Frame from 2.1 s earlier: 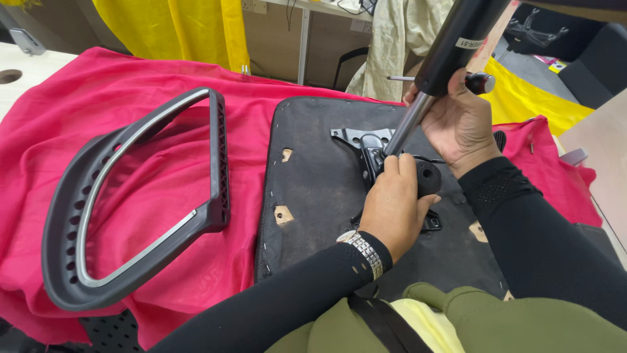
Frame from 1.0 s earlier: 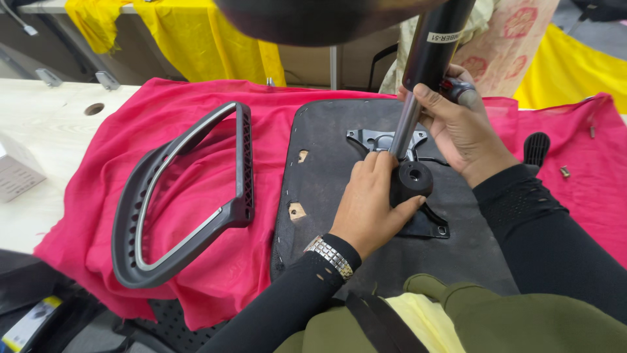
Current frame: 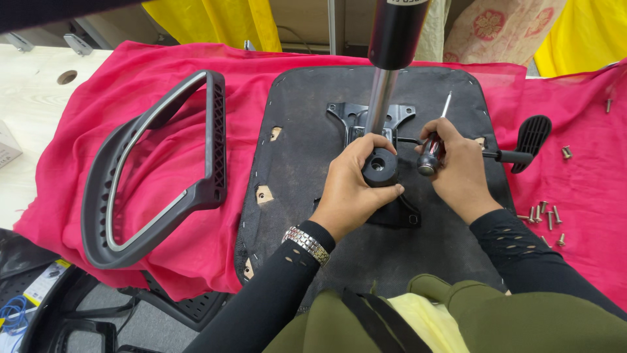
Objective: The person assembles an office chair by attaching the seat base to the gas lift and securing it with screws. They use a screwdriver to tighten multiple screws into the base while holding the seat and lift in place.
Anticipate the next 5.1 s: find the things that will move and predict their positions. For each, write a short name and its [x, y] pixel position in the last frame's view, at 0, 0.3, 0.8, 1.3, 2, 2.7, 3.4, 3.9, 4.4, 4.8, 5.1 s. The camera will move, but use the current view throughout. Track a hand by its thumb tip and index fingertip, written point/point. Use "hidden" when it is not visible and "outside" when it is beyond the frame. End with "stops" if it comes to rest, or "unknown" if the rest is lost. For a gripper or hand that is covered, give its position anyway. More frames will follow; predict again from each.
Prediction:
left hand: [402, 190]/[391, 154] [404, 187]/[391, 152] [407, 189]/[392, 153] [411, 188]/[395, 153] [414, 189]/[399, 154] [416, 190]/[400, 152] stops
right hand: [418, 149]/[427, 136] [422, 153]/[427, 136] [419, 151]/[426, 137] [423, 155]/[426, 135] [427, 155]/[423, 136] [427, 149]/[417, 134] stops

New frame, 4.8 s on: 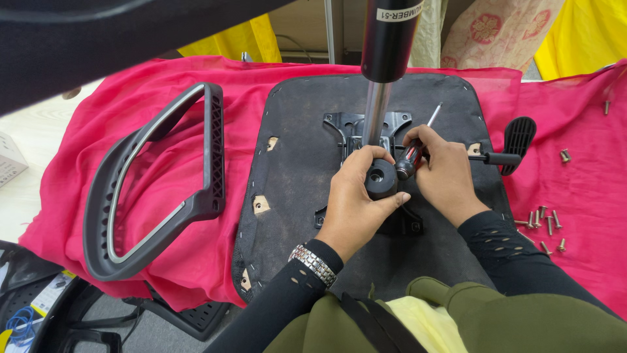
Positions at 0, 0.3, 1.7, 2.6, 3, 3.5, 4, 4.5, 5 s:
red and black screwdriver: [415, 150] [416, 150] [415, 150] [466, 211] [451, 212] stops
left hand: [409, 200]/[390, 163] [410, 199]/[391, 162] [410, 197]/[390, 162] [303, 218]/[290, 193] [319, 235]/[298, 199] [323, 227]/[309, 187] [324, 226]/[308, 192] stops
right hand: [422, 156]/[408, 141] [423, 155]/[408, 141] [424, 156]/[408, 139] [432, 215]/[458, 206] [418, 238]/[440, 215] [418, 239]/[437, 215] stops

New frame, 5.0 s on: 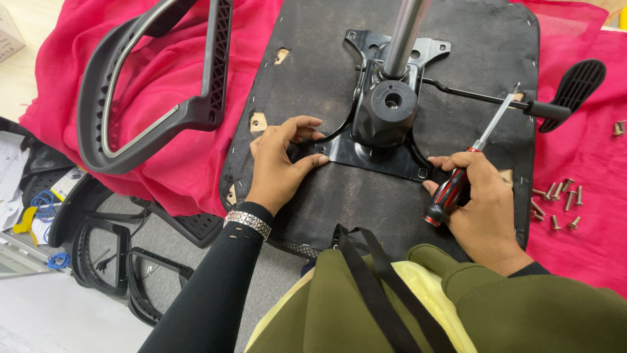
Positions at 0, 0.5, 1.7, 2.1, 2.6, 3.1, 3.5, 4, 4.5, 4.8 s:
red and black screwdriver: [466, 165] [465, 165] [459, 173] [458, 174] [457, 174] [460, 177] [452, 179] [470, 184] outside outside
right hand: [424, 185]/[449, 168] [426, 184]/[450, 168] [430, 188]/[444, 173] [430, 188]/[444, 172] [430, 187]/[443, 172] [434, 187]/[443, 171] [442, 189]/[439, 168] [444, 175]/[460, 148] outside/[526, 7] outside/[506, 7]

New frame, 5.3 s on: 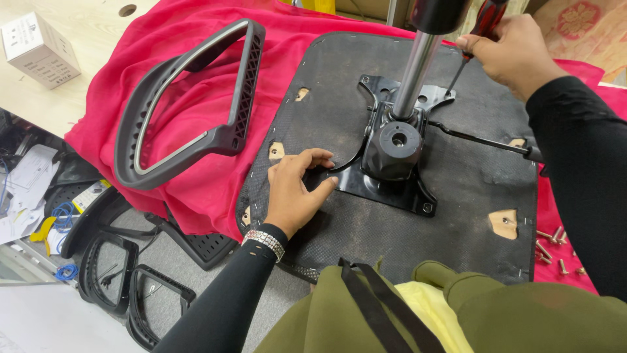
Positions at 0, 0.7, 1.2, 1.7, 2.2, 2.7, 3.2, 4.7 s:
red and black screwdriver: [478, 34] [498, 37] [470, 17] [395, 34] [391, 27] [537, 83] [501, 217] [358, 127]
left hand: [335, 183]/[329, 158] [335, 184]/[331, 161] [332, 184]/[330, 163] [332, 187]/[330, 165] [332, 186]/[330, 166] [323, 188]/[331, 160] [326, 188]/[334, 160] [306, 184]/[324, 161]
right hand: [461, 40]/[467, 43] [478, 49]/[486, 49] [441, 26]/[442, 25] [382, 46]/[398, 33] [371, 40]/[383, 35] [513, 86]/[514, 81] [472, 213]/[481, 196] [340, 147]/[353, 135]

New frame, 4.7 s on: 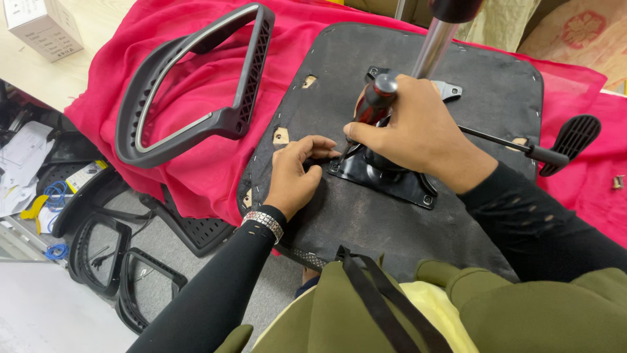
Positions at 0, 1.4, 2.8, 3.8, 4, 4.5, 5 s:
gas lift with black seat mounting plate: [407, 113] [415, 106] stops
red and black screwdriver: [368, 113] [532, 234] [478, 209] stops
silver screw: hidden hidden [539, 252] [539, 252] [538, 252] [538, 196] [433, 196]
left hand: [311, 170]/[330, 147] [323, 167]/[339, 147] stops
right hand: [350, 132]/[364, 120] [494, 234]/[500, 215] [600, 220]/[596, 219] [595, 233]/[593, 233] [549, 254]/[550, 246] [554, 197]/[548, 189] [439, 199]/[434, 187]

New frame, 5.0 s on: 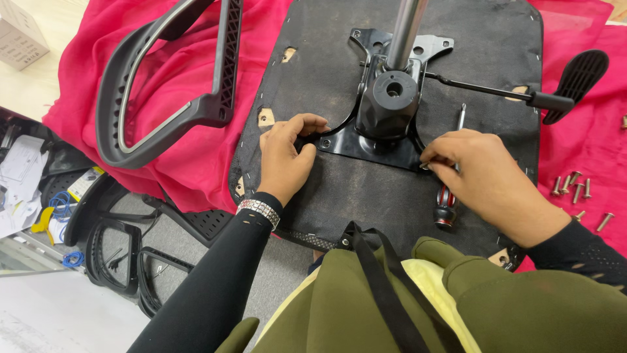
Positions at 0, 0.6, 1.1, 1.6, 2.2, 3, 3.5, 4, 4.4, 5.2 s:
right hand: [431, 168]/[424, 156] [427, 168]/[423, 162] [420, 167]/[429, 163] [416, 171]/[427, 165] [413, 174]/[424, 161] [425, 171]/[429, 160] [424, 172]/[426, 160] [423, 173]/[422, 164] stops

